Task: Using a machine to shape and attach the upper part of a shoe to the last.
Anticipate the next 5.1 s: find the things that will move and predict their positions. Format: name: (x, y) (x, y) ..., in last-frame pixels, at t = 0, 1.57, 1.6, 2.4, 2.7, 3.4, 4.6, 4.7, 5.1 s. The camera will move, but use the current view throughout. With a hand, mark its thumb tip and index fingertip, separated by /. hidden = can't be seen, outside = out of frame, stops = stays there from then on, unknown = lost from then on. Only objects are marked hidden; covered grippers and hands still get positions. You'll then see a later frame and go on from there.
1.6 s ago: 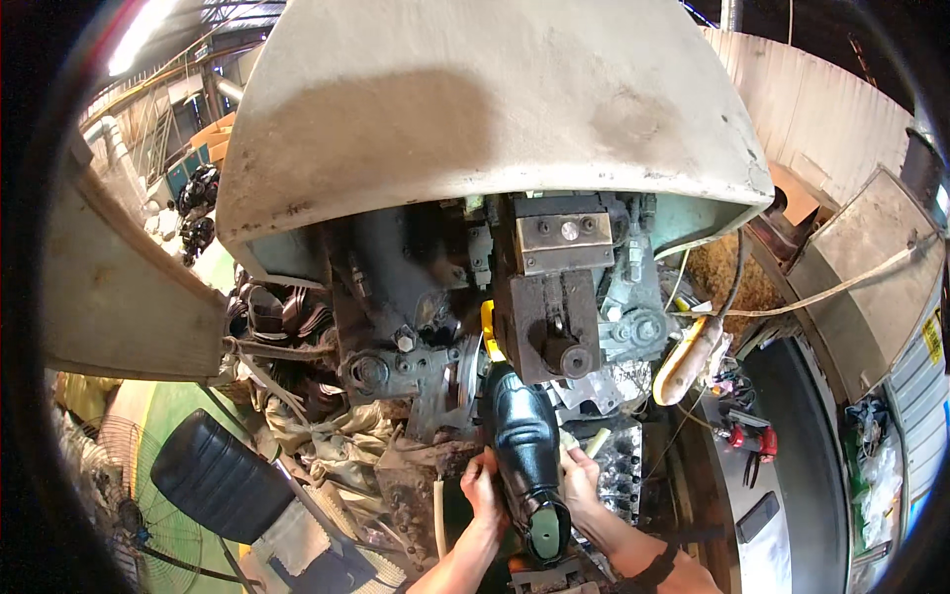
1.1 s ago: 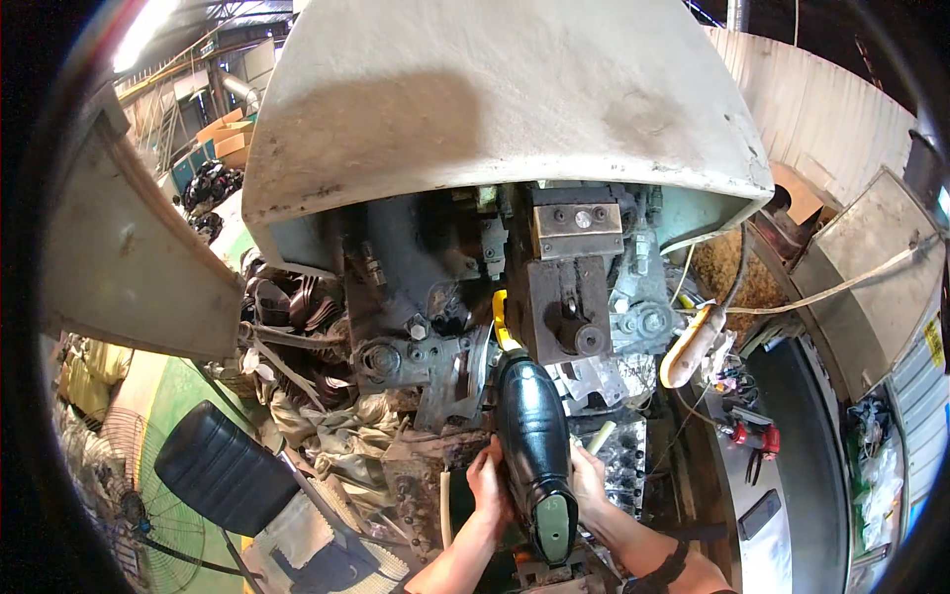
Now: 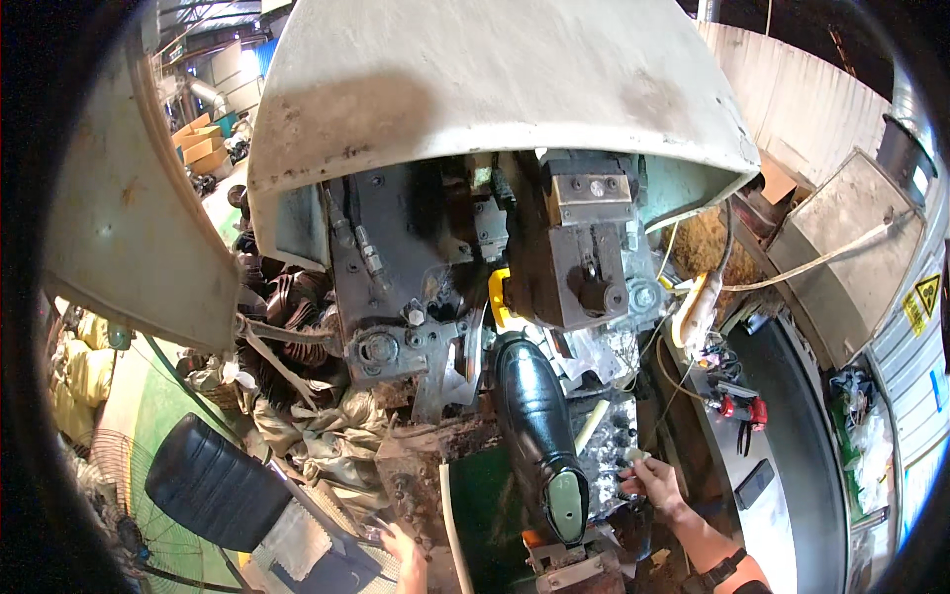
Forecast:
black leather shoe on green last: (537, 428) (534, 436) (534, 437) (553, 448) (553, 448) (553, 448) (548, 446) (548, 441) (599, 554)
left hand: (391, 524)/(389, 525) (534, 486)/(518, 462) (532, 486)/(517, 464) (512, 480)/(509, 468) (490, 480)/(495, 468) (505, 493)/(504, 487) (494, 475)/(496, 463) (485, 474)/(488, 463) (585, 516)/(542, 450)
right hand: (638, 460)/(629, 465) (604, 468)/(608, 453) (604, 468)/(607, 453) (610, 461)/(610, 453) (611, 460)/(612, 455) (614, 459)/(616, 453) (536, 505)/(582, 457) (535, 503)/(581, 456) outside/(660, 572)

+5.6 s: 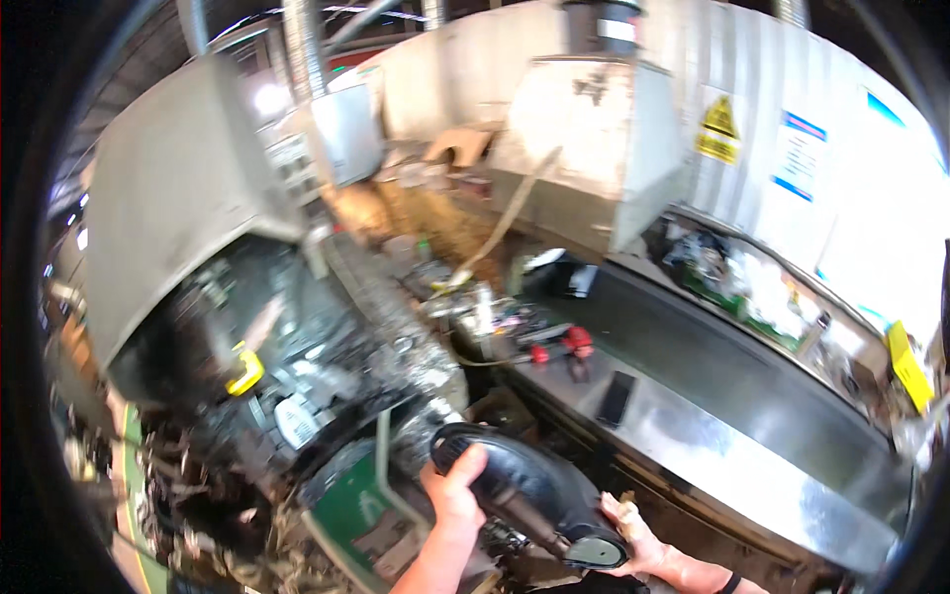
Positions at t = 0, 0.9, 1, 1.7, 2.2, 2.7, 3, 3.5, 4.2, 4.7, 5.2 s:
black leather shoe on green last: (527, 490) (826, 461) (829, 461) (829, 461) (829, 461) (829, 461) (829, 461) (829, 461) (829, 461) hidden hidden
black leather shoe upper: (561, 278) (561, 278) (561, 278) (561, 278) (644, 360) (708, 399) (739, 411) (736, 440) (667, 447) (668, 478) (660, 472)
green shoe last: hidden hidden hidden hidden hidden (601, 289) (657, 347) (684, 406) (683, 476) (683, 509) (673, 513)
left hand: (477, 447)/(476, 436) (562, 448)/(553, 441) (584, 411)/(578, 400) unknown
right hand: (591, 569)/(601, 509) (831, 483)/(849, 486) (798, 472)/(814, 469) (689, 385)/(699, 378) (670, 379)/(688, 382) (728, 422)/(743, 418) (750, 444)/(770, 441) (762, 480)/(776, 467) (672, 489)/(716, 468) (684, 510)/(704, 488) (686, 516)/(694, 490)

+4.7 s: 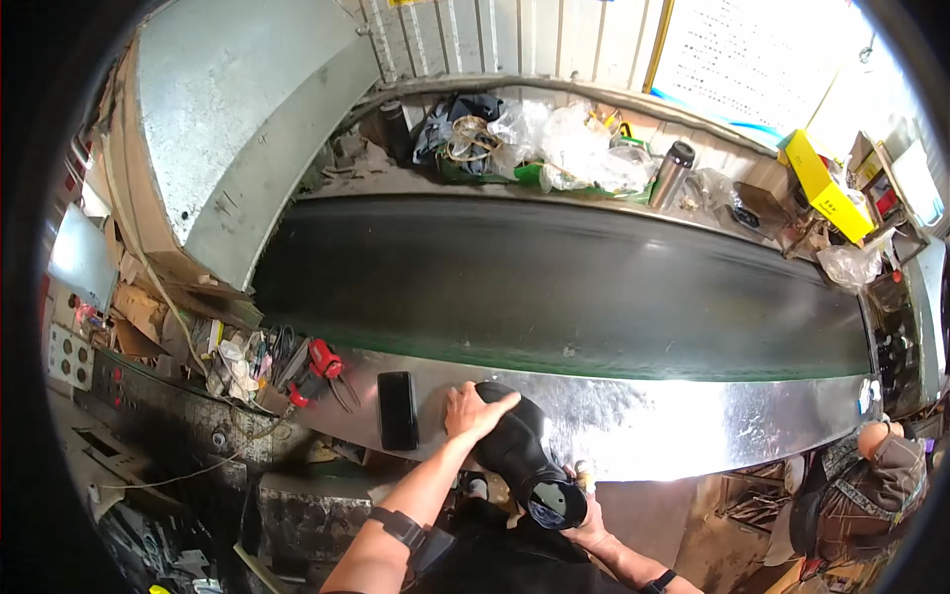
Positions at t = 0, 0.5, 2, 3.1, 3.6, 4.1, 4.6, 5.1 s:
black leather shoe upper: (522, 450) (500, 452) outside outside stops
green shoe last: (549, 497) (535, 513) outside outside outside outside stops
left hand: (500, 393)/(469, 389) (472, 393)/(467, 393) outside outside outside outside outside outside
right hand: (544, 514)/(563, 473) (549, 521)/(550, 477) outside/(246, 593) (248, 585)/(245, 575) (249, 582)/(249, 574) (320, 506)/(327, 473) (385, 495)/(383, 482) (289, 543)/(289, 515)

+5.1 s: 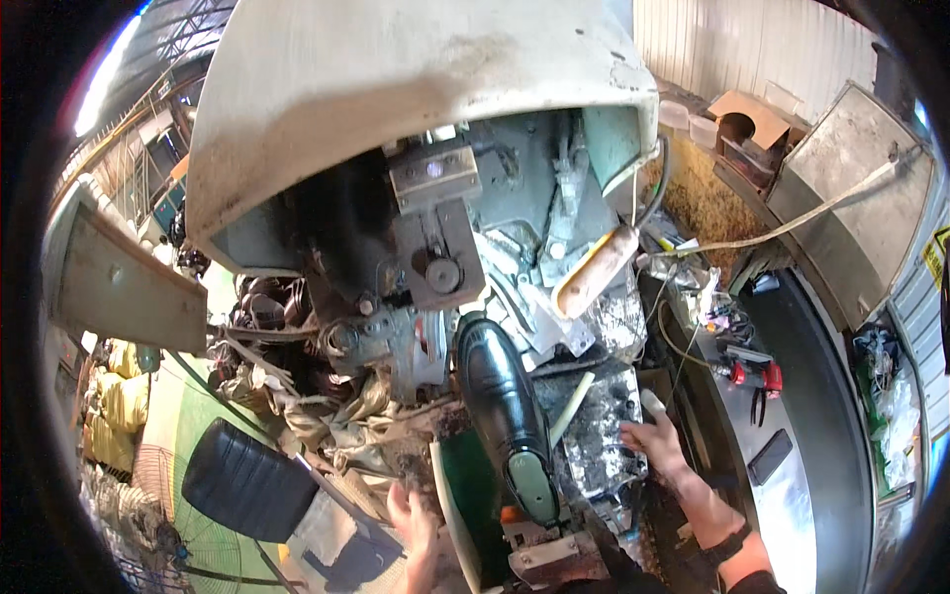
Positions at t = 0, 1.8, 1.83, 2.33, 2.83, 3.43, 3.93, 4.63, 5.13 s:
black leather shoe upper: (502, 408) (501, 398) (500, 397) (498, 400) (495, 399) (498, 399) (500, 404) (502, 410) (518, 493)
green shoe last: (531, 486) (516, 446) (515, 447) (516, 447) (515, 450) (515, 453) (521, 457) (529, 463) (610, 530)
left hand: (417, 488)/(404, 481) (547, 458)/(486, 430) stops
right hand: (631, 429)/(638, 410) (582, 454)/(585, 446) (582, 454)/(584, 447) (584, 453)/(588, 449) (583, 456)/(585, 447) (584, 453)/(584, 443) (586, 451)/(595, 447) (537, 487)/(574, 420) (586, 558)/(630, 476)

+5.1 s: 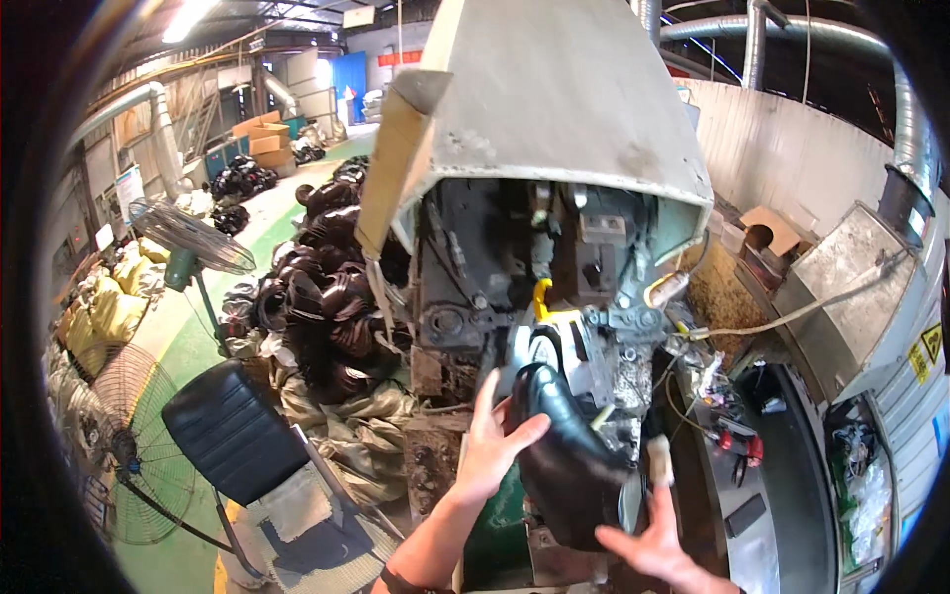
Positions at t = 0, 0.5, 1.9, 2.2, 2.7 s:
black leather shoe upper: (564, 457) (694, 537) hidden hidden hidden
green shoe last: (629, 502) outside hidden hidden hidden
black leather shoe upper: (764, 394) (764, 394) (764, 394) (771, 403) (780, 503)
left hand: (542, 417)/(517, 378) (702, 492)/(695, 475) (773, 450)/(782, 426) (769, 444)/(772, 433) (772, 405)/(775, 388)
right hand: (602, 533)/(648, 462) outside/(721, 579) (742, 585)/(749, 578) (780, 546)/(785, 549) (771, 537)/(762, 532)

